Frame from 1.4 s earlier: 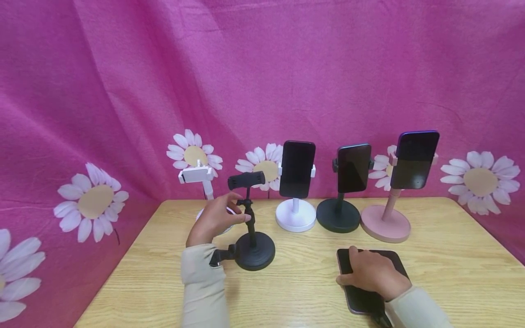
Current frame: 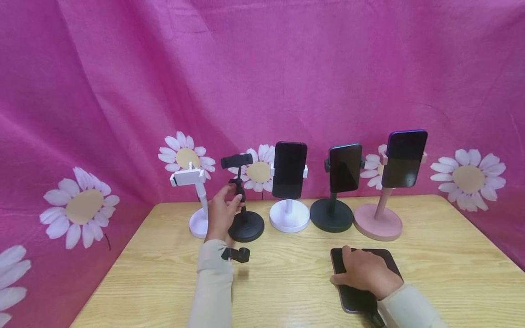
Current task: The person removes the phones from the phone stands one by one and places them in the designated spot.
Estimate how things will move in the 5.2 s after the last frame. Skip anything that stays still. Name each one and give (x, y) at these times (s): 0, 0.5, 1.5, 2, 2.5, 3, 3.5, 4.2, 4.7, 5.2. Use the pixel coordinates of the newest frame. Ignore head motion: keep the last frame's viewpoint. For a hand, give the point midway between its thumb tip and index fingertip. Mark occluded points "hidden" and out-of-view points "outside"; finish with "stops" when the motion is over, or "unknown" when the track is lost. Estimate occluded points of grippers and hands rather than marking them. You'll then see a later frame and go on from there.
white phone stand: (289, 207) (289, 207) (289, 207) (289, 207) (288, 208) (287, 211) (287, 221) (285, 239) (285, 247) (285, 248)
black smartphone: (290, 170) (290, 170) (290, 170) (290, 170) (289, 171) (290, 173) (289, 182) (286, 199) (286, 206) (286, 207)
left hand: (244, 190) (241, 185) (276, 169) (278, 170) (276, 170) (276, 171) (280, 180) (280, 199) (280, 204) (274, 209)
right hand: (338, 264) (331, 240) (300, 183) (300, 182) (302, 182) (303, 181) (301, 182) (295, 200) (293, 204) (290, 194)

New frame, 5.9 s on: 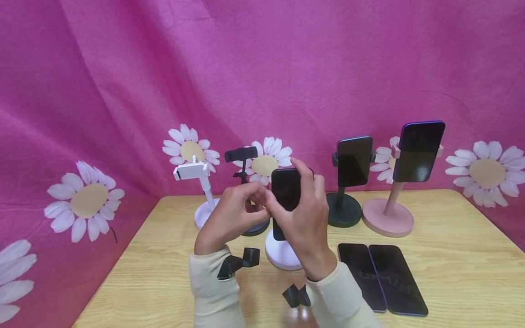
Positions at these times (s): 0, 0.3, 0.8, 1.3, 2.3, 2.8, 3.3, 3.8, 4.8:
white phone stand: (285, 248) (285, 248) (284, 249) (282, 248) (287, 232) (286, 231) stops
black smartphone: (290, 202) (291, 203) (293, 203) (297, 208) (312, 206) (335, 213) (323, 255) (327, 269) (329, 273)
right hand: (282, 176) (283, 176) (285, 175) (286, 178) (304, 175) (330, 187) (314, 226) (317, 237) (316, 257)

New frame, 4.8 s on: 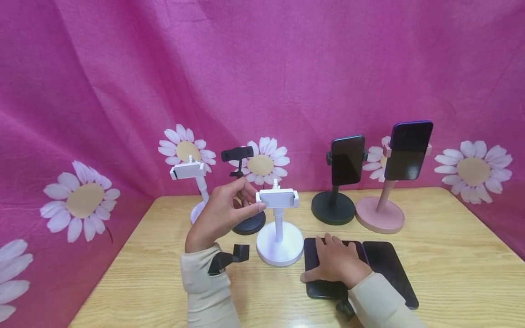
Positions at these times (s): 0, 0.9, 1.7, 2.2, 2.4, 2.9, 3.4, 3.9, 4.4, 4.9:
white phone stand: (279, 226) (281, 222) (288, 204) (287, 198) (288, 197) (285, 176) stops
dark green phone stand: (335, 196) (335, 196) (335, 196) (335, 196) (335, 196) (335, 196) (335, 196) (337, 197) (340, 194) (345, 208)
black smartphone: (324, 269) (335, 268) stops
smartphone with light blue edge: (347, 160) (347, 160) (347, 160) (347, 160) (347, 160) (347, 160) (347, 160) (348, 161) (354, 155) (360, 157)
left hand: (264, 202) (268, 195) (276, 177) (276, 169) (276, 167) (299, 160) (329, 158) (327, 158) (332, 154) (336, 153)
right hand: (311, 254) (322, 253) unknown

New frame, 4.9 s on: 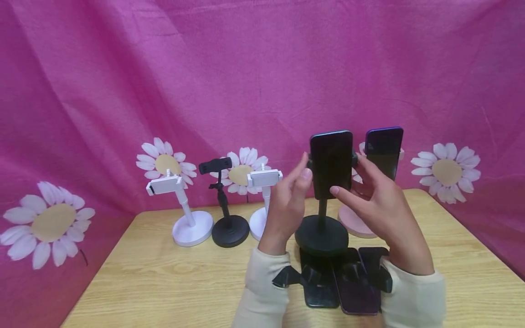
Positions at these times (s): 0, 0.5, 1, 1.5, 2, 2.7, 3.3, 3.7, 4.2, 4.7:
dark green phone stand: (322, 216) (288, 238) (261, 258) (258, 275) (256, 290) (256, 290) (250, 290) stops
smartphone with light blue edge: (331, 165) (295, 183) (255, 212) (251, 233) (253, 237) (253, 238) (252, 236) (252, 237) (254, 235) (257, 234)
left hand: (310, 162) (279, 175) (241, 205) (242, 220) (242, 217) (241, 218) (240, 219) (239, 218) (235, 222) (236, 222)
right hand: (342, 169) (314, 182) (276, 203) (268, 221) (269, 219) (260, 210) (246, 216) (247, 215) (251, 213) (253, 213)

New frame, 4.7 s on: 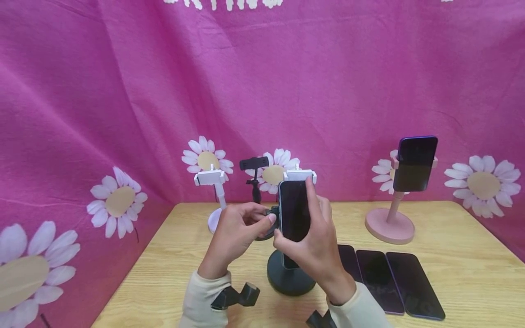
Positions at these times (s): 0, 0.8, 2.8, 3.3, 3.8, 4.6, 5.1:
dark green phone stand: (288, 272) (283, 277) (281, 245) (281, 245) (281, 245) (259, 240) (226, 233)
smartphone with light blue edge: (297, 223) (284, 225) hidden outside outside stops
left hand: (276, 213) (277, 212) (268, 204) (267, 204) (268, 204) (239, 201) (204, 194)
right hand: (293, 204) (280, 210) unknown

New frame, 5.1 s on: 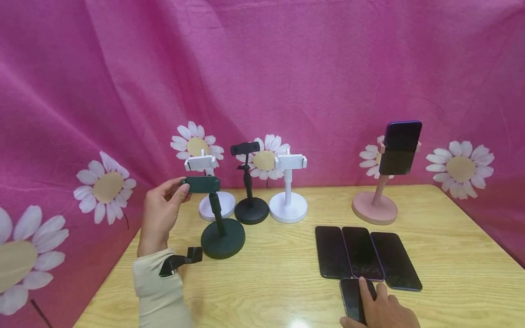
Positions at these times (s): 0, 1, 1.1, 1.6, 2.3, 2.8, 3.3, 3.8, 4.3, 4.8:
pink phone stand: (379, 191) (379, 191) (379, 191) (379, 191) (378, 192) (378, 192) (376, 191) (354, 197) (318, 239) (294, 274)
smartphone with blue-purple edge: (400, 149) (400, 149) (400, 149) (400, 149) (400, 148) (398, 148) (392, 146) (382, 146) (345, 185) (299, 216)
left hand: (195, 180) (189, 179) (189, 179) (188, 179) (188, 179) (189, 179) (187, 178) (170, 171) (231, 177) (296, 202)
right hand: (350, 296) (355, 285) (359, 264) (391, 168) (394, 149) (392, 149) (388, 145) (372, 148) (336, 183) (297, 211)

